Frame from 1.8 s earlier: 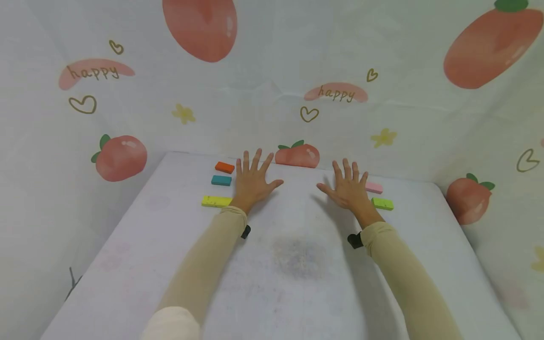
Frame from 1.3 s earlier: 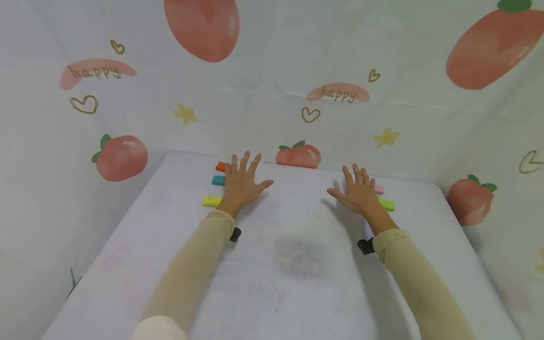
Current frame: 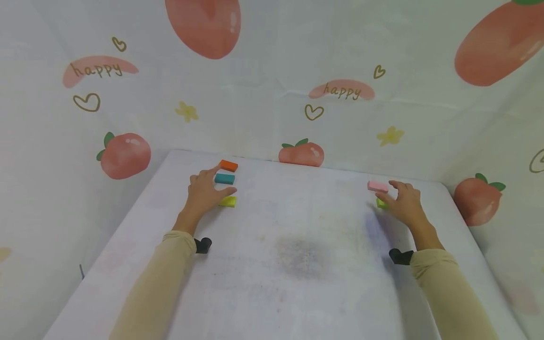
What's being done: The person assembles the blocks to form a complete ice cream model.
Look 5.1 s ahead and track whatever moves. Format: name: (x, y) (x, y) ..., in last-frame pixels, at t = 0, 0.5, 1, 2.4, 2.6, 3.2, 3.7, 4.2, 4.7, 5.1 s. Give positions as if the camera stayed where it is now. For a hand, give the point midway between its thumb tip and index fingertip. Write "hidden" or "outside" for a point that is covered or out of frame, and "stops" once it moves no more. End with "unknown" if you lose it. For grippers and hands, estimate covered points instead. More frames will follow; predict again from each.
long yellow block: (224, 201) (224, 201) (223, 200) (237, 201) (241, 201) (254, 202) (261, 204) (265, 205) (271, 208) (278, 209)
lime green block: (382, 203) (382, 203) (386, 203) (372, 201) (369, 201) (356, 198) (347, 197) (339, 196) (330, 194) (323, 193)
left hand: (224, 177) (218, 190) (216, 194) (228, 198) (232, 198) (246, 201) (254, 204) (259, 205) (265, 207) (273, 210)
right hand: (384, 188) (391, 195) (392, 200) (376, 199) (373, 198) (359, 196) (350, 195) (341, 194) (333, 192) (326, 190)

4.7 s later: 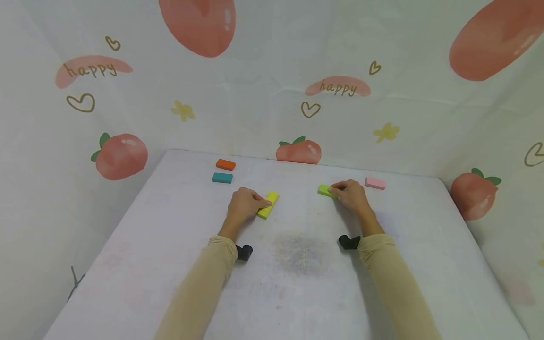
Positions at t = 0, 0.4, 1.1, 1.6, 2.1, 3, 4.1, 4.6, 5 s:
long yellow block: (269, 205) (276, 206) (290, 210) (294, 211) stops
lime green block: (328, 191) (321, 190) (308, 188) (301, 189) (299, 192) stops
left hand: (263, 206) (271, 208) (286, 212) (290, 214) (291, 214) (292, 214) (292, 208) (284, 197) (278, 186)
right hand: (330, 189) (324, 188) (309, 186) (302, 188) (298, 191) (299, 191) (299, 192) (307, 184) (314, 180)

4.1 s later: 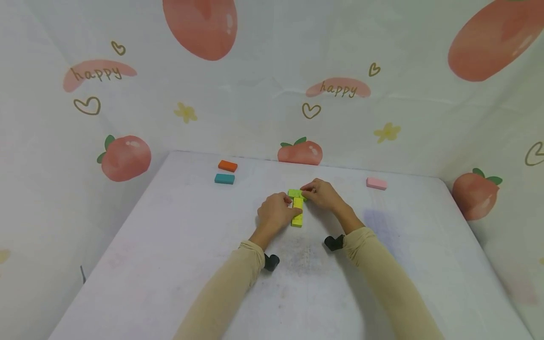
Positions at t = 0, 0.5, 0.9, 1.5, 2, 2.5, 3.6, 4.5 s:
left hand: (293, 209) (286, 197) (279, 186) unknown
right hand: (300, 192) (308, 184) (315, 181) unknown

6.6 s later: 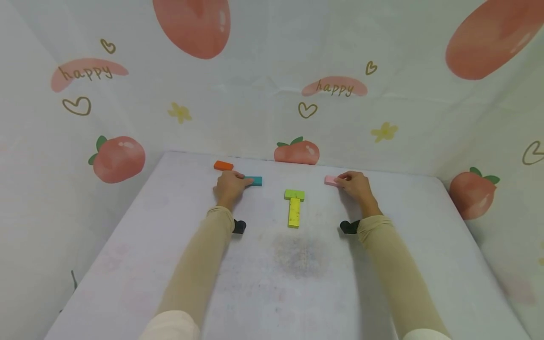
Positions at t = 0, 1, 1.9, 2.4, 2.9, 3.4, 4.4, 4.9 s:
teal block: (253, 181) (271, 182) (281, 183) (287, 184) (292, 184) (294, 185) stops
pink block: (334, 180) (319, 179) (310, 178) (306, 178) (303, 178) (300, 178) stops
left hand: (245, 180) (263, 181) (272, 182) (279, 183) (283, 184) stops
right hand: (337, 179) (322, 176) (313, 176) (309, 176) (305, 176) (303, 177) stops

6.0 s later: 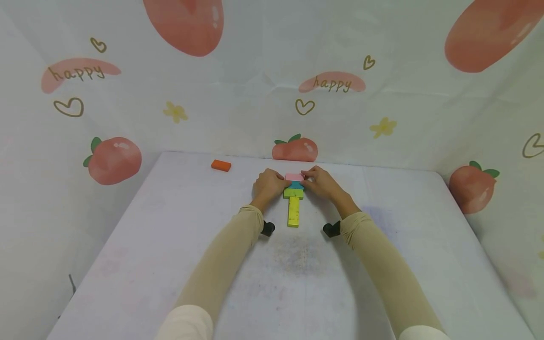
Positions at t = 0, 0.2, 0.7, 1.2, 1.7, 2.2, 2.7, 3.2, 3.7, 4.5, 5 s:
orange block: (221, 165) (221, 165) (221, 165) (221, 165) (221, 165) (221, 165) (221, 165) (222, 164) (224, 166) (232, 168) (240, 169)
left hand: (284, 183) (282, 181) (273, 171) (262, 168) (248, 166) (235, 161) (221, 159) (216, 161) (217, 163) (224, 167) (232, 167)
right hand: (299, 177) (299, 177) (295, 184) (292, 194) unknown

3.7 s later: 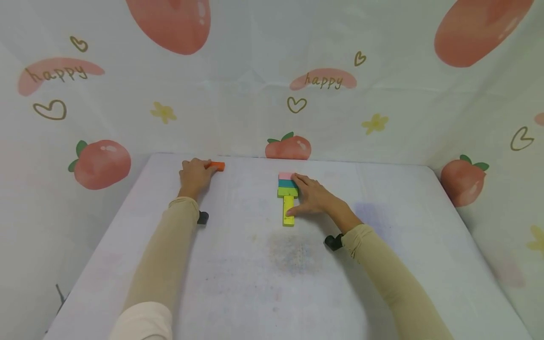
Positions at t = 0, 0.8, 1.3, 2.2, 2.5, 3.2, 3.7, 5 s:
orange block: (216, 166) (224, 168) (232, 169) (251, 169) (257, 170) (270, 169) (276, 170) (286, 170)
left hand: (209, 164) (216, 167) (225, 168) (245, 168) (251, 169) (264, 168) (270, 169) (280, 171)

